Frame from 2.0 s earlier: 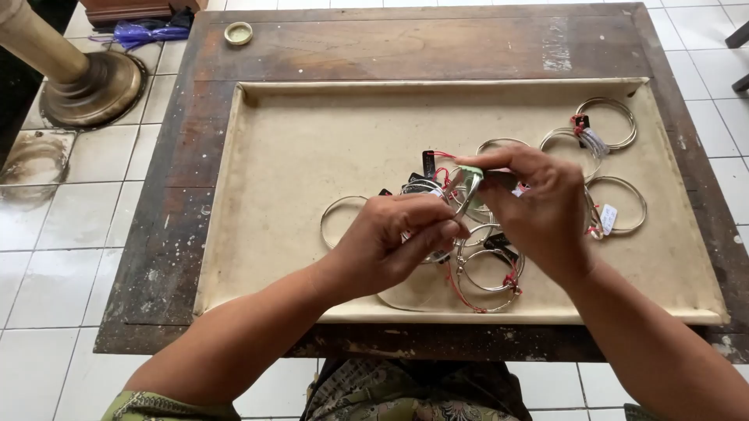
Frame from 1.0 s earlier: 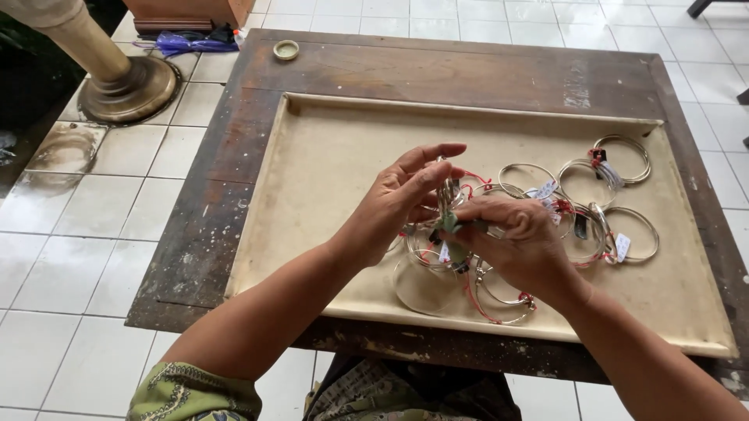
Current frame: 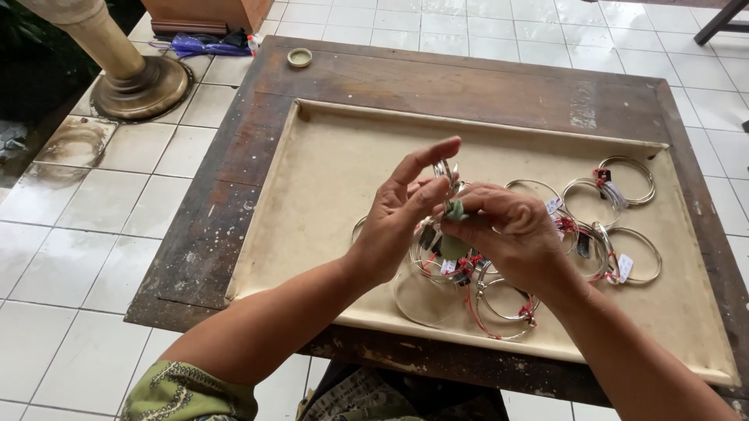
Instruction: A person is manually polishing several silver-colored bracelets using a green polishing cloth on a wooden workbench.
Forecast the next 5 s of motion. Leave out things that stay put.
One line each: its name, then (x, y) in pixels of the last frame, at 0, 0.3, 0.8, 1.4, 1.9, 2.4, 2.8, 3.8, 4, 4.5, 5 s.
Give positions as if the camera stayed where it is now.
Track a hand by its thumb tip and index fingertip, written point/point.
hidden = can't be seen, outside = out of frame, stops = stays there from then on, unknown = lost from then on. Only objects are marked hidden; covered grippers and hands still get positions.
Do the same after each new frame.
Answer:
green polishing cloth: (454, 225) (451, 230) (445, 232) (496, 195) (451, 195) (472, 201) (493, 184) (481, 216) (496, 216) (517, 198) (546, 152)
silver multi-ring bracelet with black tag: (447, 187) (436, 189) (433, 195) (452, 191) (466, 201) (465, 210) (462, 196) (444, 187) (443, 192) (477, 210) (462, 196)
left hand: (447, 181)/(456, 142) (430, 165)/(445, 152) (421, 160)/(446, 151) (447, 182)/(460, 154) (479, 237)/(475, 176) (479, 229)/(488, 186) (474, 247)/(477, 161) (442, 210)/(461, 145) (435, 204)/(463, 142) (475, 224)/(477, 192) (468, 217)/(483, 202)
right hand: (442, 227)/(437, 218) (445, 232)/(438, 226) (439, 235)/(439, 223) (487, 196)/(501, 182) (462, 195)/(471, 191) (483, 182)/(496, 186) (494, 183)/(500, 180) (461, 238)/(458, 158) (475, 223)/(475, 209) (492, 204)/(487, 193) (551, 167)/(563, 135)

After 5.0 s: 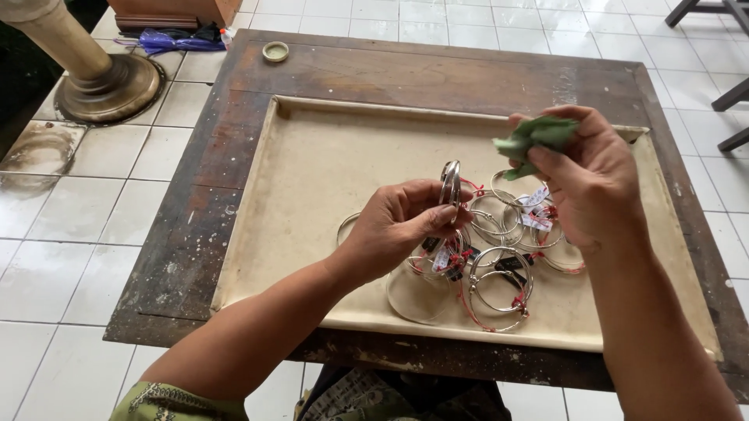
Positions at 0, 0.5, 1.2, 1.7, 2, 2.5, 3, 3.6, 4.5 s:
green polishing cloth: (532, 140) (463, 189) (472, 172) (500, 147) (454, 187) (460, 165) (477, 170) (512, 137) (446, 223)
silver multi-ring bracelet with black tag: (451, 189) (449, 190) (447, 193) (450, 190) (436, 191) (467, 212) (443, 186) (463, 188) (448, 207)
left hand: (457, 210)/(472, 194) (461, 225)/(472, 206) (460, 226)/(468, 180) (456, 208)/(458, 196) (457, 215)/(465, 204) (473, 236)/(475, 236) (454, 225)/(464, 228) (461, 224)/(459, 232) (443, 197)/(440, 211)
right hand: (538, 156)/(548, 123) (462, 202)/(469, 178) (453, 192)/(458, 191) (512, 163)/(508, 158) (457, 203)/(452, 185) (481, 171)/(470, 182) (480, 183)/(464, 184) (505, 157)/(508, 156) (454, 232)/(466, 216)

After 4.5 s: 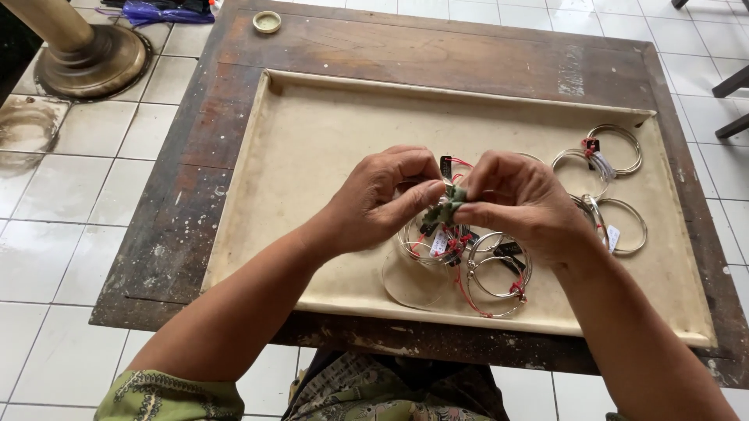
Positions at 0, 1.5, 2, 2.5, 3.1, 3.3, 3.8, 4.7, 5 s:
green polishing cloth: (446, 208) (488, 231) (512, 209) (476, 162) (479, 147) (466, 154) (477, 144) (482, 151) (486, 147)
silver multi-ring bracelet with black tag: (448, 192) (464, 211) (478, 201) (466, 171) (480, 177) (488, 182) (484, 180) (479, 181) (475, 179)
left hand: (444, 181)/(440, 196) (448, 206)/(439, 226) (439, 207)/(449, 221) (443, 182)/(461, 198) (465, 208)/(474, 225) (465, 216)/(469, 231) (466, 218)/(473, 234) (473, 211)/(477, 228) (463, 211)/(470, 222)
right hand: (454, 218)/(467, 202) (500, 235)/(492, 247) (521, 204)/(495, 223) (475, 169)/(467, 158) (481, 146)/(471, 141) (461, 151)/(445, 168) (465, 155)/(460, 149) (481, 154)/(474, 136) (481, 152)/(468, 140)

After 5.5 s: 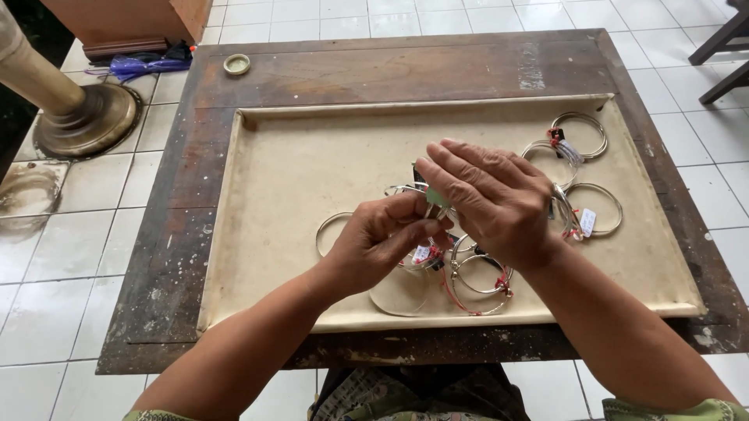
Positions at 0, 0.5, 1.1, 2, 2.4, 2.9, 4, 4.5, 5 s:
green polishing cloth: (437, 196) (433, 161) (448, 171) (473, 138) (431, 174) (431, 163) (426, 158) (427, 171) (418, 176)
silver multi-ring bracelet with black tag: (435, 210) (459, 191) (442, 198) (397, 159) (420, 170) (441, 183) (440, 187) (434, 193) (440, 210)
left hand: (444, 227)/(449, 235) (449, 235)/(449, 233) (448, 237)/(443, 240) (357, 165)/(371, 170) (398, 199)/(412, 213) (428, 214)/(437, 235) (424, 213)/(426, 240) (426, 213)/(428, 242) (438, 232)/(434, 244)
right hand: (445, 182)/(418, 166) (428, 167)/(421, 184) (446, 169)/(428, 161) (474, 138)/(472, 127) (437, 175)/(442, 165) (447, 162)/(457, 158) (454, 163)/(450, 160) (447, 171)/(441, 176) (438, 182)/(426, 183)

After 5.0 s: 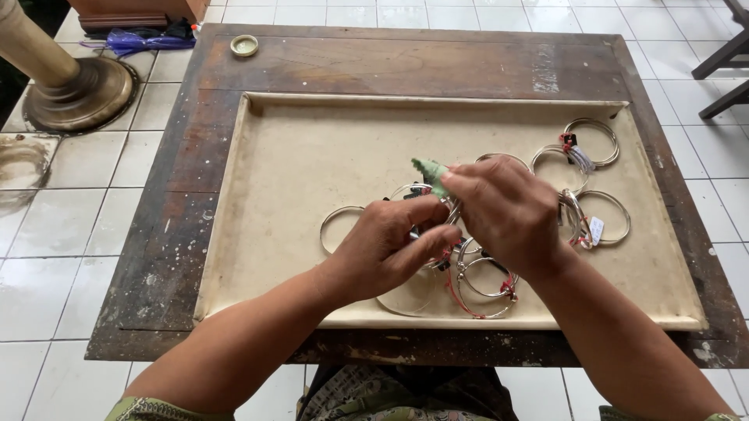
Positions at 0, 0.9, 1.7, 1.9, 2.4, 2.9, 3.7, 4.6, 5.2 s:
green polishing cloth: (432, 174) (433, 166) (624, 122) (633, 140) (604, 154) (558, 156) (495, 170) (510, 137) (476, 163)
silver multi-ring bracelet with black tag: (453, 210) (441, 175) (436, 174) (445, 179) (444, 183) (439, 192) hidden hidden hidden
silver multi-ring bracelet with white tag: (559, 170) (559, 170) (559, 170) (559, 170) (559, 170) (563, 177) (442, 208) (443, 172) (450, 163)
left hand: (451, 233)/(444, 245) (424, 195)/(436, 217) (424, 204)/(432, 217) (433, 209)/(432, 219) (433, 210)/(430, 221) (440, 219)/(443, 216) (451, 224)/(455, 210) (458, 183)/(460, 150) (463, 173)/(460, 160)
right hand: (452, 182)/(440, 182) (442, 175)/(453, 125) (642, 112)/(612, 104) (641, 143)/(610, 135) (593, 167)/(593, 160) (551, 165)/(552, 157) (459, 168)/(461, 165) (514, 149)/(526, 125) (477, 167)/(485, 161)

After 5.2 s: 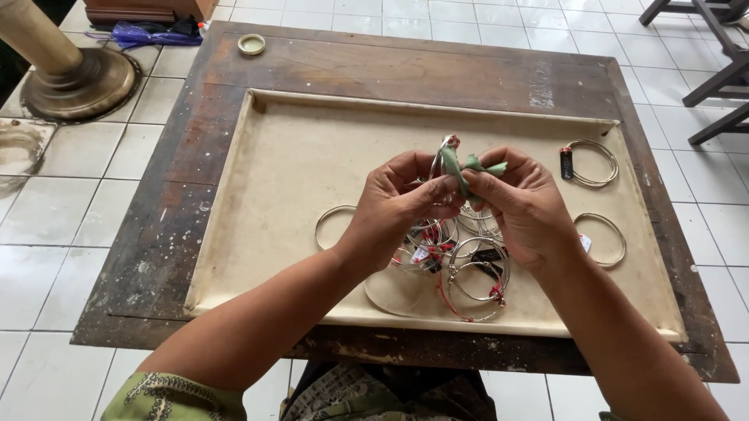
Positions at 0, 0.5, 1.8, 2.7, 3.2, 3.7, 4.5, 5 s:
green polishing cloth: (470, 171) (496, 135) (479, 227) (491, 234) (478, 232) (462, 234) (512, 130) (462, 211)
silver multi-ring bracelet with white tag: (445, 164) (428, 162) (466, 205) (477, 229) (474, 231) (457, 215) (459, 176) (454, 196)
left hand: (458, 179)/(456, 167) (446, 179)/(448, 160) (456, 195)/(462, 210) (461, 240)/(459, 247) (459, 231)/(458, 240) (456, 232)/(456, 232) (434, 178)/(432, 182) (450, 206)/(447, 196)
right hand: (471, 175)/(480, 170) (528, 130)/(527, 137) (473, 223)/(481, 226) (500, 228)/(502, 236) (488, 230)/(492, 234) (461, 237)/(471, 235) (548, 127)/(543, 123) (463, 220)/(459, 214)

